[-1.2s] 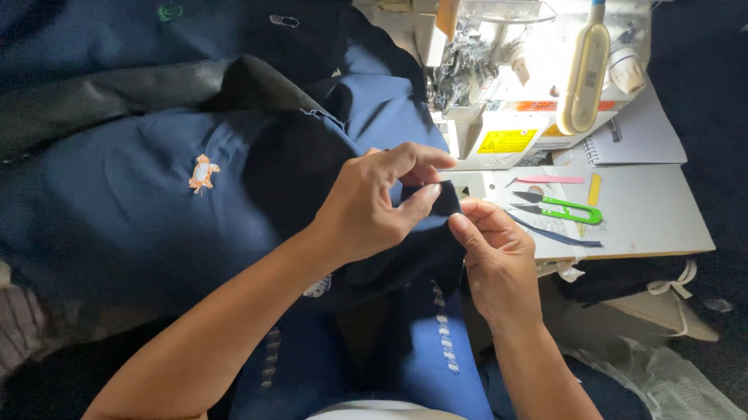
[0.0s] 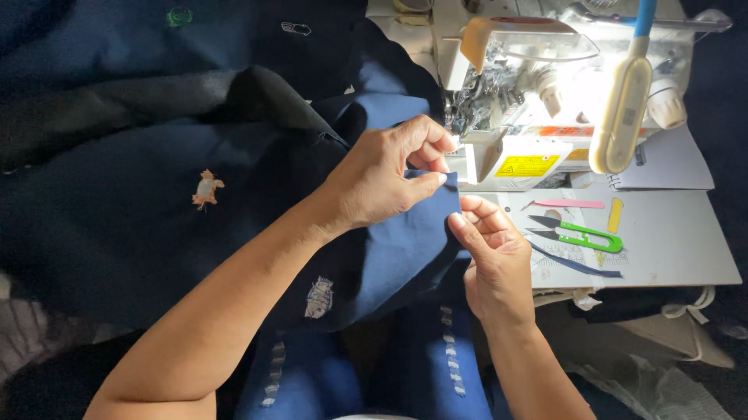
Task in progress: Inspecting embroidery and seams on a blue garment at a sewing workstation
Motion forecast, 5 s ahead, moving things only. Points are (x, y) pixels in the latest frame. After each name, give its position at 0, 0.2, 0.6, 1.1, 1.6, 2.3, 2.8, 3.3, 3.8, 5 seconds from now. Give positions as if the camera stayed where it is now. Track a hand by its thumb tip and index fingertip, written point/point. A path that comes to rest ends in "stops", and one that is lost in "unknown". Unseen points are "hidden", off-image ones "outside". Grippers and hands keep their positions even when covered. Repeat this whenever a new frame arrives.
navy blue embroidered garment: (278, 184) (278, 184) (279, 183) (278, 179) (278, 179) (277, 174) (277, 168) (277, 165) (274, 163) (278, 155)
left hand: (439, 180)/(446, 153) (437, 177)/(448, 148) (443, 171)/(452, 144) (441, 166)/(448, 151) (432, 173)/(448, 152) (436, 184)/(448, 161) (435, 168)/(451, 149) (438, 161)/(451, 143) stops
right hand: (455, 214)/(463, 199) (459, 212)/(465, 199) (460, 210)/(477, 180) (454, 207)/(457, 165) (453, 215)/(451, 179) (454, 196)/(456, 154) (457, 184)/(478, 161) (455, 186)/(458, 162) (456, 184)/(459, 158) (457, 182)/(462, 156)

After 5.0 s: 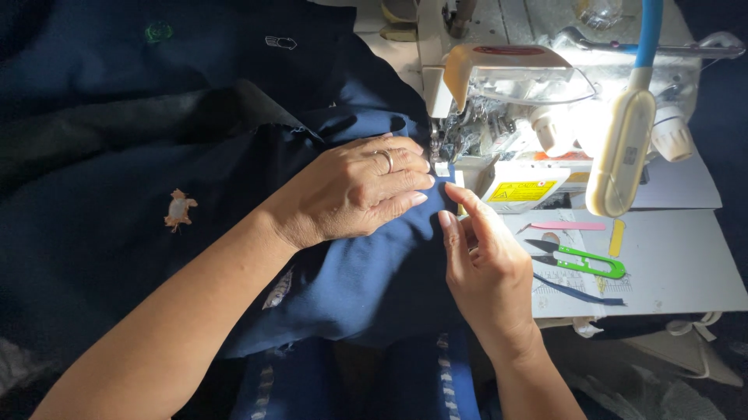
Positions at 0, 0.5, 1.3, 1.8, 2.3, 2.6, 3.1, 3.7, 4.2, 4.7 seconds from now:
navy blue embroidered garment: (249, 192) (246, 187) (256, 221) (255, 231) (259, 232) (259, 234) (259, 238) (258, 240) (259, 245) (261, 246)
left hand: (424, 192)/(431, 179) (419, 182)/(425, 172) (385, 326)/(396, 314) (435, 386)/(436, 366) (423, 367)/(435, 362) (425, 379)/(433, 377) (416, 374)/(431, 377) (414, 377)/(426, 382) (417, 395)/(426, 388) (447, 389)/(446, 382)
right hand: (446, 216)/(450, 189) (448, 211)/(452, 183) (456, 323)/(449, 309) (444, 361)/(442, 343) (439, 369)/(437, 334) (442, 374)/(442, 346) (445, 371)/(440, 346) (452, 371)/(458, 348) (444, 379)/(442, 372) (448, 403)/(447, 398)

